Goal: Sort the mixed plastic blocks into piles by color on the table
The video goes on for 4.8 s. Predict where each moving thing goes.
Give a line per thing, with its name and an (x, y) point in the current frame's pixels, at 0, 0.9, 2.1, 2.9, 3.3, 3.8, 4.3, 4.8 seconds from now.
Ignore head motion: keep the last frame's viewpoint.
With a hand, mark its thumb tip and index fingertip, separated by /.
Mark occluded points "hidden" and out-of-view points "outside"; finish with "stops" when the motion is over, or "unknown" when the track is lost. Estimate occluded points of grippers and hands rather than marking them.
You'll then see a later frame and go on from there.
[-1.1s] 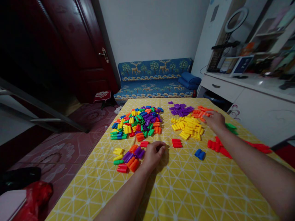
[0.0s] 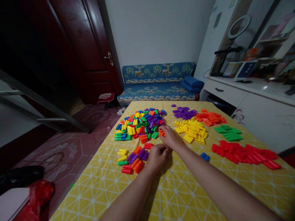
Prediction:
orange block: (162, 133) (172, 148) (172, 144) (174, 143) (171, 145) (175, 142) stops
orange block: (161, 128) (165, 142) (167, 145) (163, 142) (162, 142) (164, 144) (166, 144) (167, 146)
left hand: (167, 150)/(170, 151) (167, 144)/(166, 140) (164, 143)/(162, 140) (164, 142)/(160, 141) (164, 142)/(159, 141) (165, 142)/(163, 140) (169, 144)/(166, 140) (169, 146)/(168, 141)
right hand: (162, 136)/(159, 130) (173, 142)/(169, 141) (169, 143)/(168, 139) (174, 143)/(170, 144) (168, 144)/(170, 143) (177, 141)/(174, 141) stops

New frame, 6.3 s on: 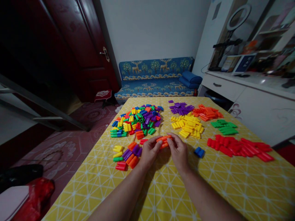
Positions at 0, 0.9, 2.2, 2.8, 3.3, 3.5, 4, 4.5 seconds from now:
orange block: (167, 139) (176, 136) (169, 139) (170, 138) (172, 138) (174, 137) (171, 137) (167, 140)
right hand: (169, 138)/(167, 134) (179, 135)/(177, 131) (170, 137)/(169, 134) (168, 138)/(168, 133) (171, 137)/(170, 134) (174, 136)/(173, 132) (170, 137)/(170, 131) (166, 140)/(165, 136)

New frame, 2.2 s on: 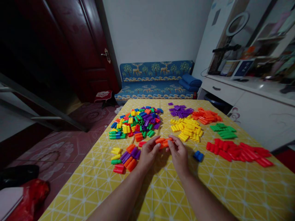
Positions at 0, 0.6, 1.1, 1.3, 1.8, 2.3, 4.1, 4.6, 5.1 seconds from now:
orange block: (168, 142) (169, 141) (171, 141) (173, 140) (170, 141) (166, 144) hidden hidden hidden
left hand: (162, 143)/(161, 136) (162, 143)/(160, 137) (161, 142)/(160, 138) (162, 143)/(161, 139) (163, 144)/(162, 141) (163, 145)/(163, 142) (163, 142)/(163, 136) (164, 142)/(163, 136) (160, 144)/(164, 141)

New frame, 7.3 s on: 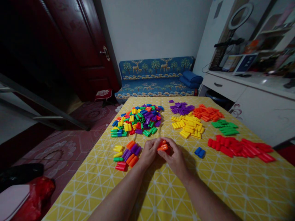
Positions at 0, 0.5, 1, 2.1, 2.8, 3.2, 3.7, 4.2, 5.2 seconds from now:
red block: (168, 150) (168, 150) (168, 150) (168, 150) (167, 148) (171, 144) (169, 146) (171, 148) (213, 134)
red block: hidden (150, 149) (156, 141) hidden (159, 143) (163, 141) (166, 143) (168, 145) hidden
orange block: (163, 147) (170, 141) (159, 149) hidden hidden hidden hidden hidden hidden
left hand: (162, 139)/(165, 146) (139, 129)/(152, 131) (145, 130)/(155, 131) (165, 143)/(170, 144) (157, 148)/(164, 138) (166, 141)/(166, 138) (165, 140)/(169, 138) (167, 141)/(172, 141) (165, 139)/(168, 139)
right hand: (159, 149)/(161, 139) (166, 144)/(170, 136) (155, 154)/(156, 143) unknown

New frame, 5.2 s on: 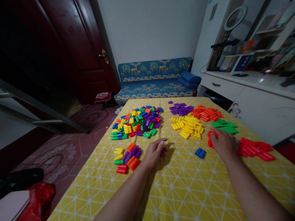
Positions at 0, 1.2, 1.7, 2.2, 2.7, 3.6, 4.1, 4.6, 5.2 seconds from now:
blue block: (201, 153) (176, 147) (177, 149) (177, 149) (177, 148) (177, 148) (177, 148) (177, 148) (174, 148)
green block: (153, 132) (157, 133) (173, 147) (173, 145) (170, 147) (173, 143) hidden hidden hidden
green block: (147, 135) (148, 135) (167, 148) (164, 141) (167, 143) (170, 143) hidden hidden hidden
left hand: (165, 140)/(168, 140) (161, 144)/(160, 137) (168, 152)/(171, 149) (164, 143)/(166, 138) (166, 141)/(165, 138) (170, 145)/(169, 139) (169, 144)/(168, 140) stops
right hand: (213, 133)/(212, 129) (174, 149)/(171, 140) (173, 151)/(169, 140) (173, 146)/(172, 141) (170, 149)/(168, 141) (176, 145)/(172, 138) unknown

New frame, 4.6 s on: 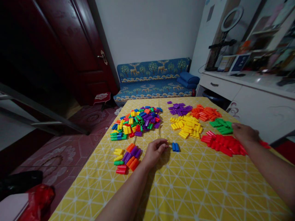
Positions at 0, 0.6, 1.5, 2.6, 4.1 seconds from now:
blue block: (176, 147) (173, 148) (168, 141) (164, 139) (158, 137)
small bunch of mixed-color blocks: (127, 158) (127, 158) (134, 155) (142, 145) (142, 145)
joined green and blue blocks: (116, 136) (116, 136) (116, 136) (119, 135) (167, 142)
green block: (124, 137) (124, 137) (124, 137) (125, 136) (172, 134)
left hand: (169, 144)/(168, 141) (168, 145)/(168, 142) (145, 155)/(145, 140) (122, 137)/(120, 131) (167, 132)/(173, 140)

